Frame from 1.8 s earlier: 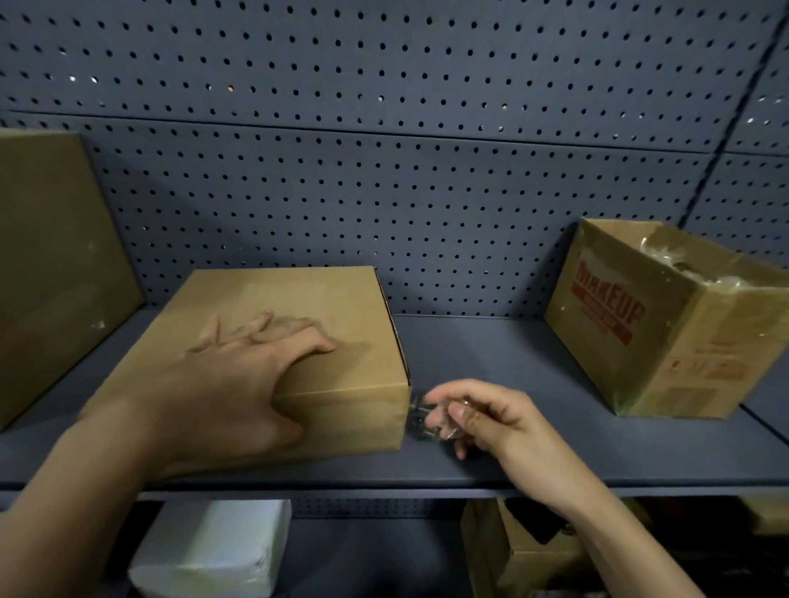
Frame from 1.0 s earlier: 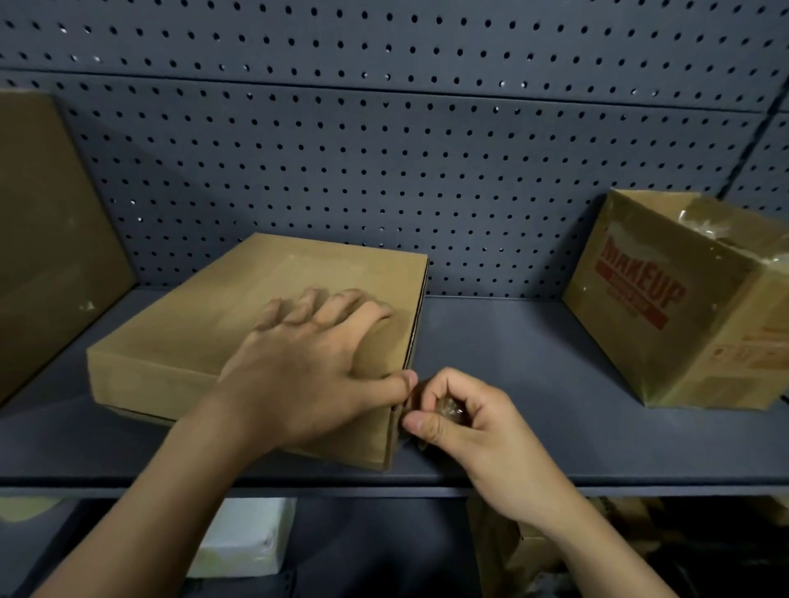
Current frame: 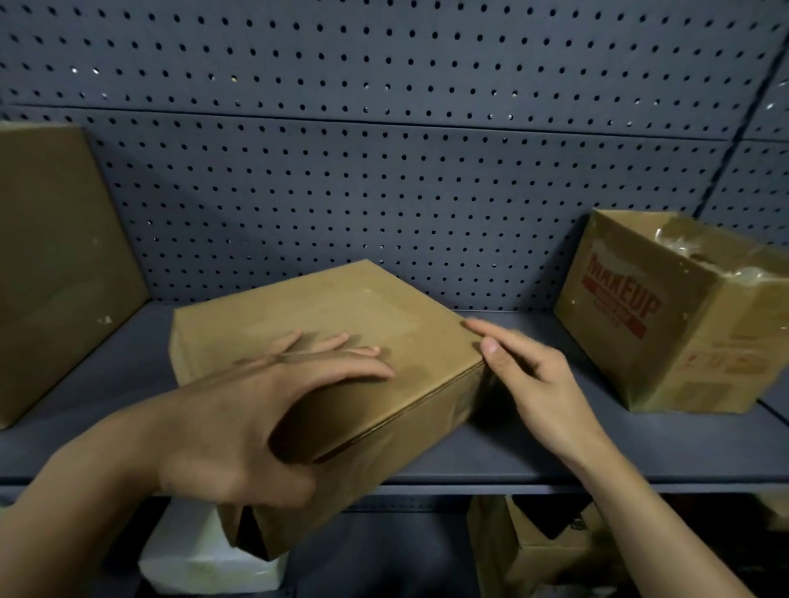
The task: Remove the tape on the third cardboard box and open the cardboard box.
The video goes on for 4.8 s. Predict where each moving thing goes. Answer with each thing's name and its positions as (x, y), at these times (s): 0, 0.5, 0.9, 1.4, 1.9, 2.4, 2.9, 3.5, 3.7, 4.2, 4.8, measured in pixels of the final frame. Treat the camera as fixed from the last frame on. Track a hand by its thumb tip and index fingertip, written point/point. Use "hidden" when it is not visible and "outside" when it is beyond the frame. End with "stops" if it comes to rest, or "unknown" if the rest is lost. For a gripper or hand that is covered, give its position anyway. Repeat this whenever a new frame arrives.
flat brown cardboard box: (323, 382) (339, 358) stops
crumpled clear packing tape: (502, 389) (501, 396) hidden hidden hidden hidden hidden (468, 415) (466, 415) (479, 423) (471, 426)
left hand: (331, 437)/(387, 384) (382, 403)/(394, 311) (385, 420)/(393, 304) (388, 414)/(393, 304) (388, 419)/(394, 305) (385, 418)/(394, 305) (387, 412)/(391, 302) stops
right hand: (484, 342)/(466, 312) (455, 386)/(461, 334) (427, 406)/(459, 333) (433, 401)/(461, 330) (428, 404)/(463, 329) (434, 396)/(460, 335) (420, 393)/(447, 392) (440, 392)/(438, 394) (440, 393)/(441, 399) (460, 407)/(459, 415) (437, 395)/(448, 418)

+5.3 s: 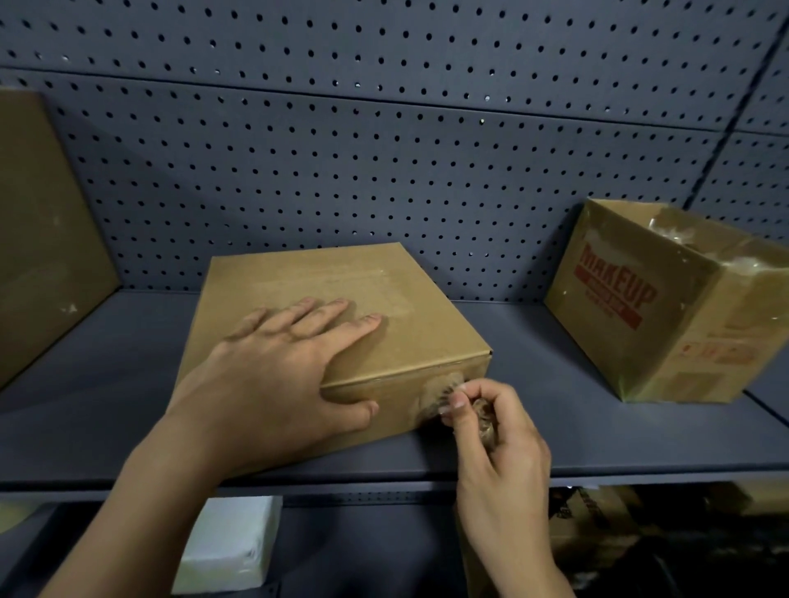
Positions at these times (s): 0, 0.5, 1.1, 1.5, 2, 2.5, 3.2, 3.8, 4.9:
flat brown cardboard box: (328, 345) (331, 347) (332, 351) (333, 354) (283, 355) (287, 351) (276, 362) (278, 359) (290, 371)
crumpled clear packing tape: (478, 417) (484, 408) (512, 407) (540, 405) (468, 415) (437, 425) (443, 400) (446, 407) (506, 387)
left hand: (382, 405)/(383, 290) (380, 414)/(389, 295) (376, 419)/(393, 302) (366, 430)/(390, 314) (404, 392)/(383, 317) (412, 397)/(398, 301) (357, 428)/(389, 321) (400, 381)/(395, 304) (347, 436)/(393, 338)
right hand: (458, 394)/(453, 402) (498, 388)/(488, 383) (529, 387)/(526, 387) (551, 371)/(547, 389) (447, 366)/(446, 411) (449, 352)/(412, 398) (471, 354)/(424, 338) (405, 402)/(421, 416) (504, 351)/(499, 353)

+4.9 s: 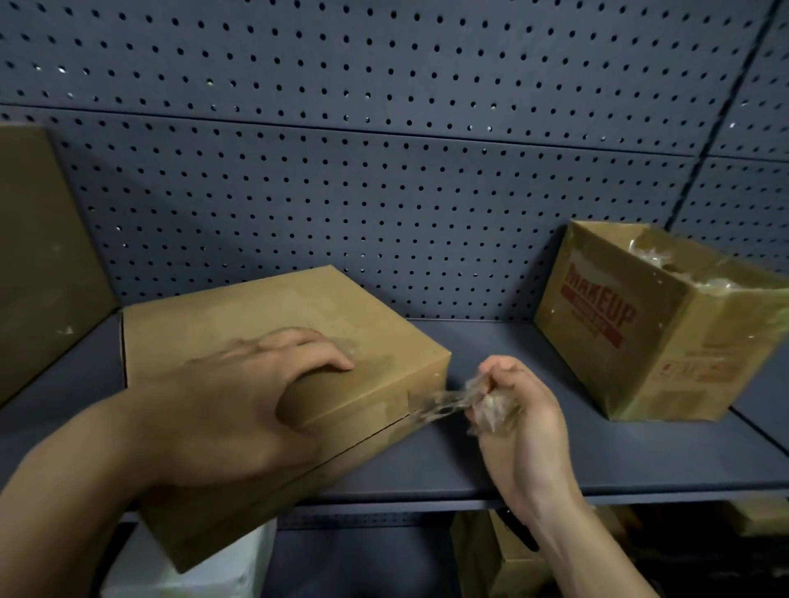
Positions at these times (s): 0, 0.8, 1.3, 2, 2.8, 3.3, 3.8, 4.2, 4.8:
flat brown cardboard box: (271, 395) (270, 384) (277, 380) (258, 379) (260, 377) (237, 384) (249, 382) (309, 381) (349, 384)
crumpled clear packing tape: (488, 407) (473, 416) (476, 423) (499, 458) (465, 378) (513, 379) (456, 388) (529, 316) (652, 243)
left hand: (324, 458)/(374, 361) (371, 443)/(350, 366) (385, 437)/(394, 324) (331, 455)/(373, 346) (410, 374)/(384, 311) (366, 402)/(378, 326) (396, 383)/(386, 319) (454, 360)/(433, 316) (488, 361)/(465, 322)
right hand: (487, 371)/(481, 374) (432, 401)/(437, 401) (418, 417)/(453, 432) (476, 411)/(450, 397) (432, 347)/(429, 372) (540, 313)/(495, 342) (459, 354)/(457, 348) (529, 325)/(543, 277) (632, 222)/(653, 233)

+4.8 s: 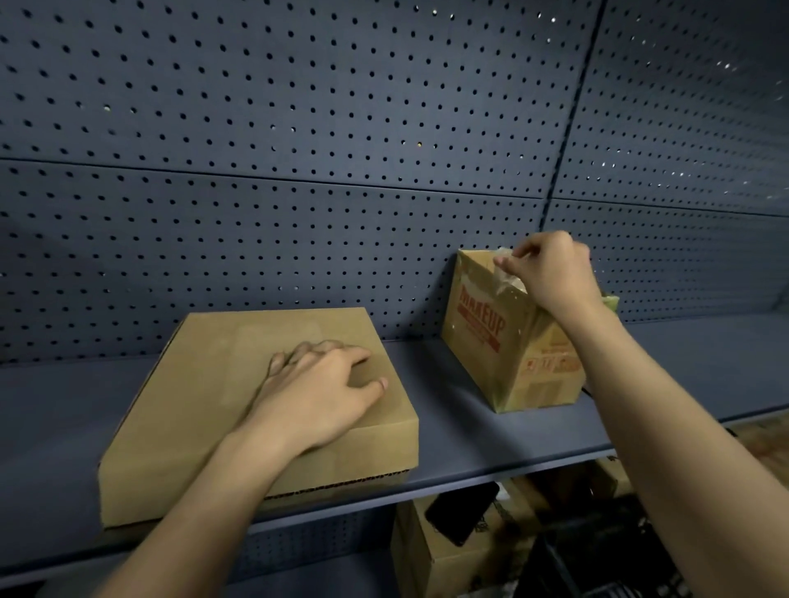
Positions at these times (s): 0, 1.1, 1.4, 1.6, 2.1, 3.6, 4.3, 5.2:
flat brown cardboard box: (265, 409) (265, 407) (271, 406) (267, 414) (274, 410) (279, 406) (286, 399) (317, 316)
left hand: (387, 374)/(371, 343) (354, 364)/(344, 335) (266, 365)/(255, 336) (257, 428)/(253, 387) (222, 508)/(252, 437) (134, 486)/(206, 433) (201, 349)/(202, 374) (231, 365)/(170, 270)
right hand: (492, 253)/(509, 260) (518, 254)/(509, 265) (398, 311)/(398, 302) (329, 483)/(322, 400) (363, 449)/(362, 416) (423, 444)/(387, 386) (354, 330)/(359, 355) (411, 339)/(436, 268)

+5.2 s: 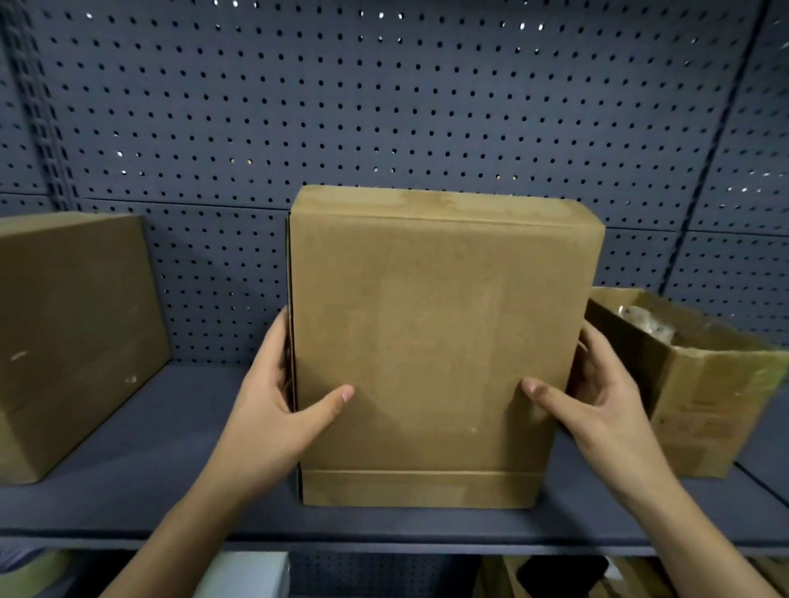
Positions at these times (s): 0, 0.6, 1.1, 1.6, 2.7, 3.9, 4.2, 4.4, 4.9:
flat brown cardboard box: (434, 348) (438, 330) (429, 396) (413, 428) (414, 427) (420, 438) (422, 440) (413, 442) (376, 458)
left hand: (357, 387)/(314, 298) (297, 191)/(343, 238) (322, 468)/(321, 345) (351, 532)/(308, 394) (342, 459)/(335, 431) unknown
right hand: (528, 379)/(555, 306) (599, 207)/(547, 234) (577, 428)/(541, 347) (506, 504)/(513, 413) (540, 442)/(534, 410) unknown

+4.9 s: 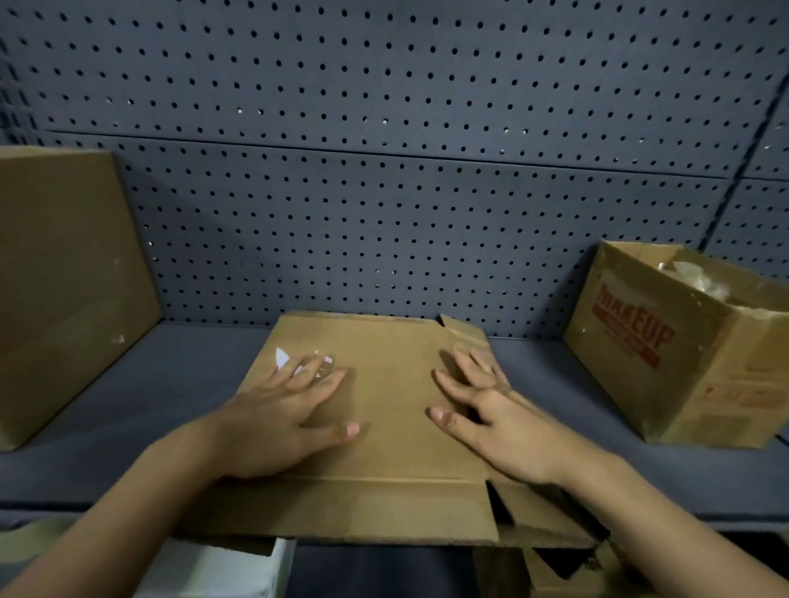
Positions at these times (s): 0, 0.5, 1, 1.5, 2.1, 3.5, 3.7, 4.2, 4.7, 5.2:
flat brown cardboard box: (388, 425) (381, 438) (378, 430) (372, 431) (403, 500) outside outside outside outside outside
left hand: (360, 425)/(354, 357) (353, 447)/(337, 370) (349, 405)/(326, 360) (337, 396)/(294, 371) (317, 453)/(236, 321) outside outside outside outside outside
right hand: (434, 408)/(432, 359) (418, 427)/(416, 376) (428, 402)/(437, 358) (444, 382)/(477, 356) (521, 439)/(585, 309) outside outside outside outside outside

